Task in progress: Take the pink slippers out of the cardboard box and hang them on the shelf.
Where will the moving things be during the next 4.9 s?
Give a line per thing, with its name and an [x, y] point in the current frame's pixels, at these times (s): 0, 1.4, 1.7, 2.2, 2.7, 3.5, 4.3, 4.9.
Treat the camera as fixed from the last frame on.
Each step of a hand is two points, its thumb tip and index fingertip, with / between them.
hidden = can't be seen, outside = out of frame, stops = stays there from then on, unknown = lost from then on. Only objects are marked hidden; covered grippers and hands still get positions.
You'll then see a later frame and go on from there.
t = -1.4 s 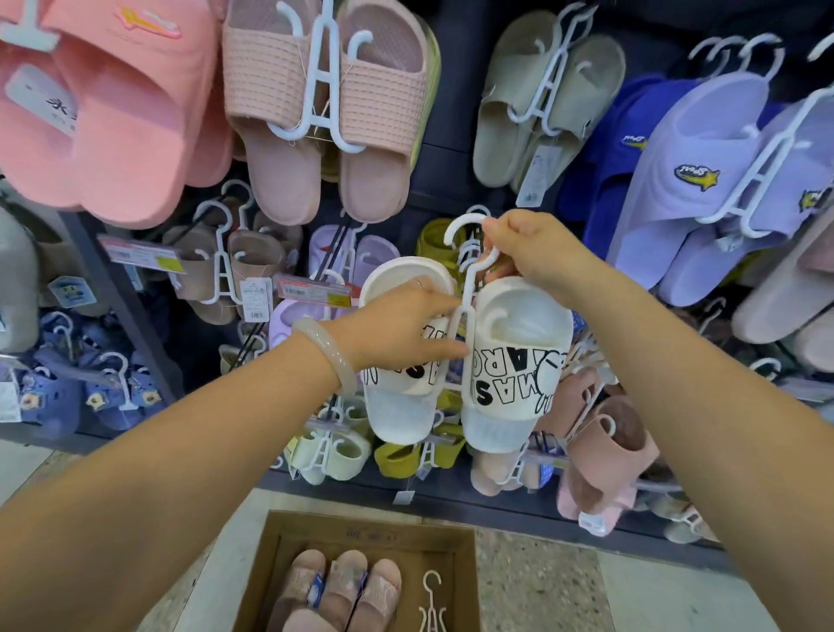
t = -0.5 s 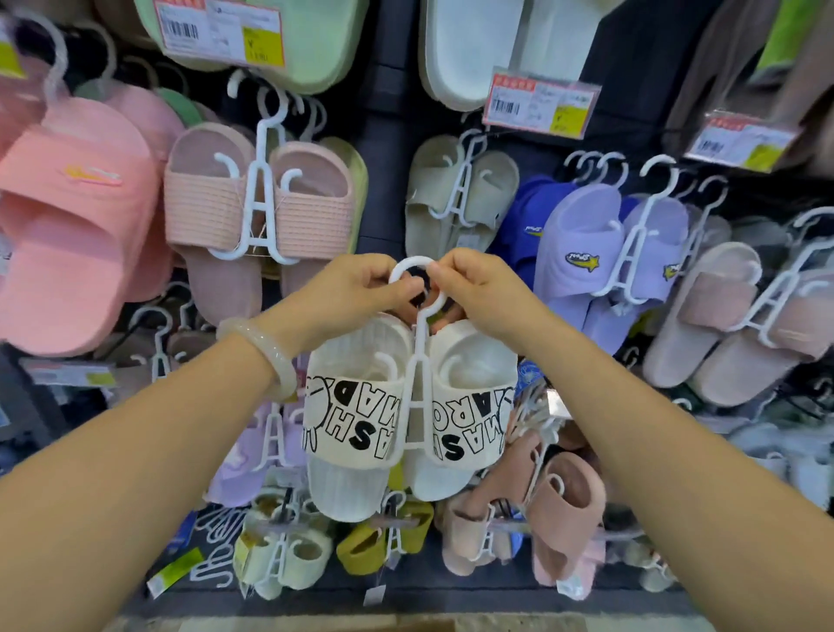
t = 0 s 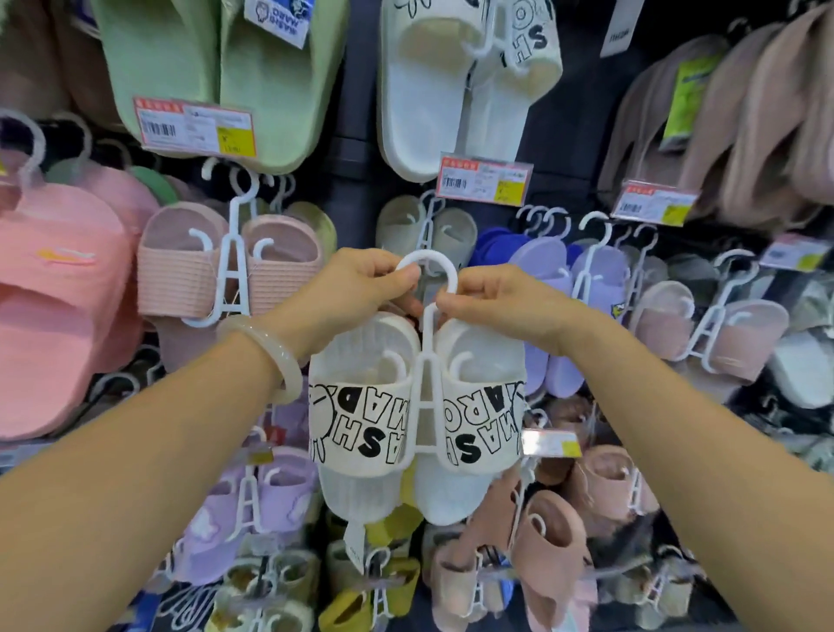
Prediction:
white lettered slippers on a hanger: [420, 414] [501, 26] [505, 35] [503, 55] [502, 58] [497, 53] [499, 49] [504, 33]
left hand: [419, 271]/[425, 287] outside outside outside [484, 58]/outside [463, 41]/outside [451, 113]/outside [478, 97]/outside
right hand: [424, 302]/[425, 311] outside outside outside outside outside [510, 45]/outside [492, 62]/outside

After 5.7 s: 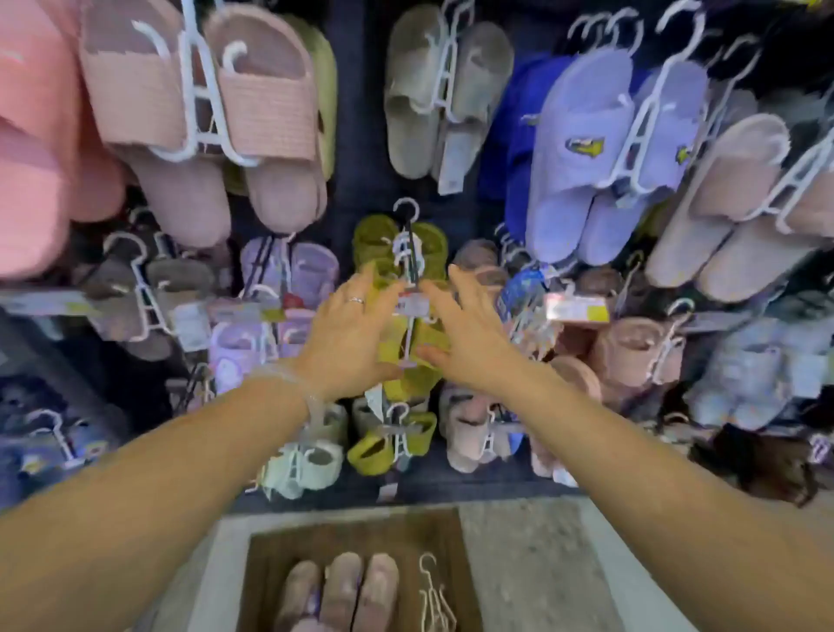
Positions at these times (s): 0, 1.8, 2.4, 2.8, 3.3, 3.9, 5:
pair of pink lettered slippers: [300, 602] outside [329, 628] outside outside outside [313, 627]
white plastic slipper hanger: [431, 597] [437, 621] [396, 625] [375, 619] [362, 609] [318, 605] [359, 597]
left hand: [409, 368]/[400, 273] [332, 619]/[308, 622] [354, 621]/[343, 611] [317, 626]/outside outside outside/[283, 631] [340, 631]/[317, 602]
right hand: [412, 344]/[424, 273] outside [398, 615]/[400, 613] [377, 610]/[377, 611] [363, 602]/[364, 608] [305, 602]/[314, 607] [345, 579]/[343, 603]

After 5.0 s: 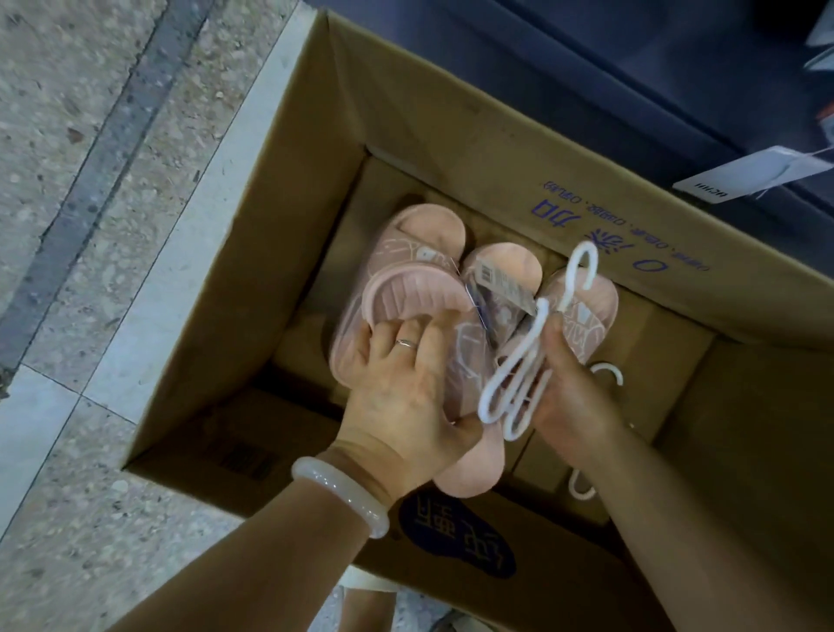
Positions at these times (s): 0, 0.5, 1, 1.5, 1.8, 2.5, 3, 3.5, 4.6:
pair of pink lettered slippers: [417, 339] [460, 365] [491, 397] [519, 355] [492, 317] [491, 343] [586, 381] outside hidden
white plastic slipper hanger: [534, 349] [568, 383] [581, 418] [677, 415] [628, 392] [636, 392] [768, 439] hidden hidden
left hand: [482, 415]/[452, 312] [524, 472]/[525, 369] [553, 412]/[481, 358] [513, 301]/[471, 335] [480, 303]/[458, 220] [534, 341]/[529, 314] [651, 278]/[622, 293] unknown
right hand: [542, 308]/[492, 333] [576, 346]/[507, 352] [606, 456]/[538, 413] [681, 448]/[618, 406] [595, 393]/[583, 380] [596, 406]/[598, 406] [781, 448]/[742, 448] unknown

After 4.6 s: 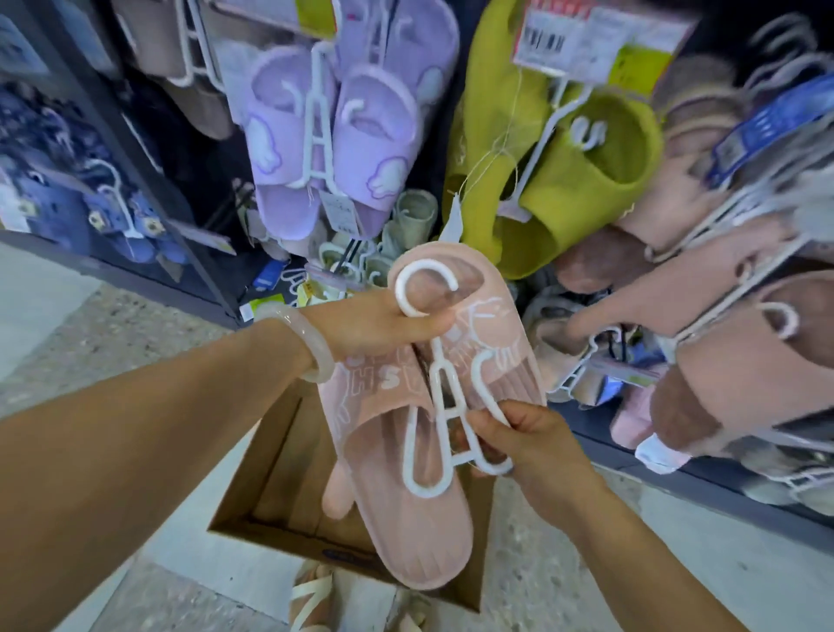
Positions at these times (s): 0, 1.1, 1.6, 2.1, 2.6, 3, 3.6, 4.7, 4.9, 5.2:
pair of pink lettered slippers: [427, 391] [475, 12] outside hidden hidden hidden hidden hidden hidden hidden
white plastic slipper hanger: [446, 388] [511, 0] outside hidden hidden hidden hidden hidden hidden hidden
left hand: [478, 318]/[460, 324] outside unknown
right hand: [464, 414]/[458, 428] outside outside unknown

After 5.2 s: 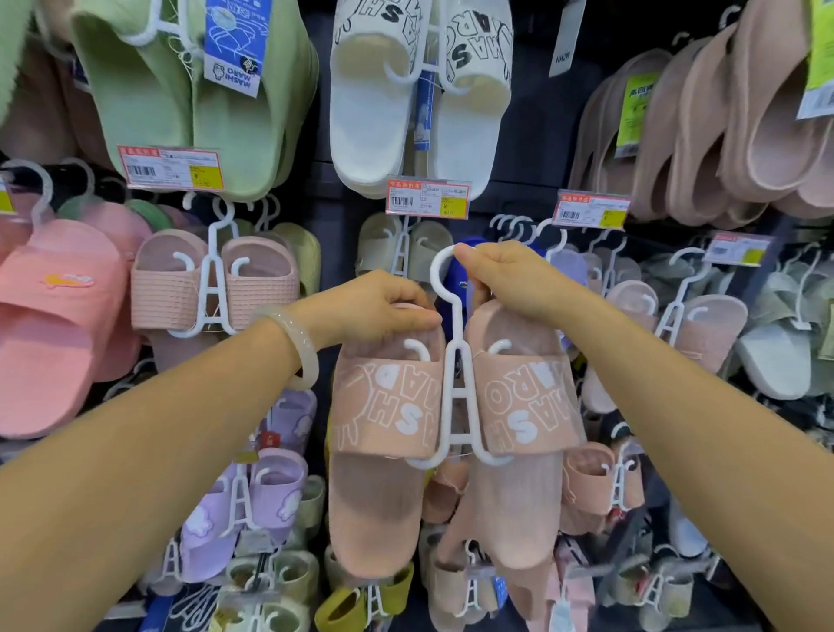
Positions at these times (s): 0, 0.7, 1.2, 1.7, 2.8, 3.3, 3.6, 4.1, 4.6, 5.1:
pair of pink lettered slippers: [453, 424] [484, 336] [598, 242] [636, 134] [611, 98] [617, 105] [596, 99] [577, 110] [589, 110] [624, 85]
white plastic slipper hanger: [457, 365] [494, 292] [616, 180] [650, 77] [628, 33] [624, 39] [608, 50] [583, 69] [595, 66] [625, 57]
left hand: [440, 320]/[435, 323] [498, 204]/[490, 236] [592, 89]/[572, 103] outside/[579, 23] [633, 30]/outside [593, 115]/[584, 18] [575, 118]/[570, 35] [532, 117]/[538, 65] [541, 135]/[550, 71] [566, 162]/[579, 90]
right hand: [452, 242]/[478, 282] [512, 175]/[533, 222] [662, 71]/[654, 96] outside outside [615, 97]/[623, 4] [592, 128]/[610, 30] [582, 125]/[600, 54] [592, 118]/[616, 38] [582, 151]/[593, 86]

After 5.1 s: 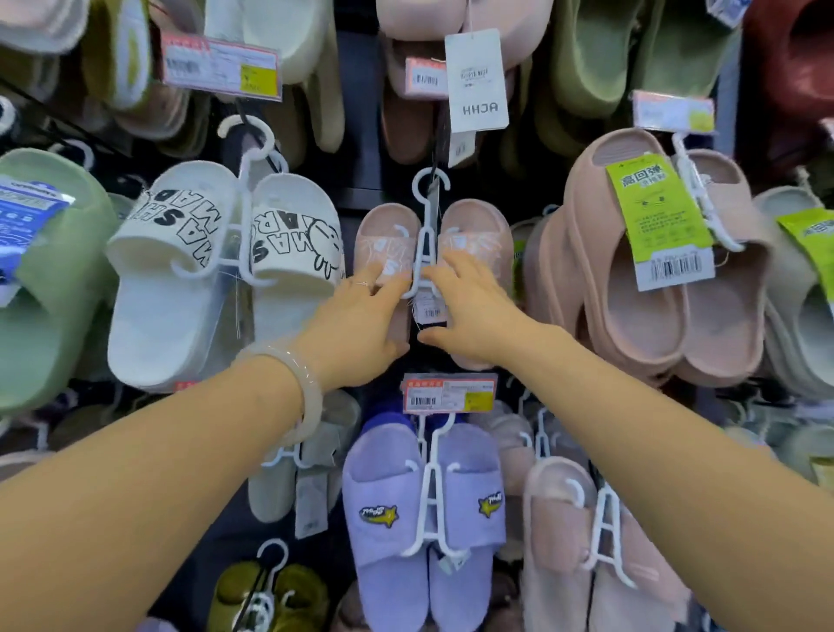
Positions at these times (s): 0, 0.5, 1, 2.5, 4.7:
pair of pink lettered slippers: [433, 267] [389, 279] [389, 279] hidden hidden
white plastic slipper hanger: [426, 241] [377, 246] hidden hidden hidden
left hand: [403, 342]/[408, 268] [284, 600]/[301, 480] outside outside outside
right hand: [418, 330]/[423, 264] [279, 575]/[295, 473] outside outside outside

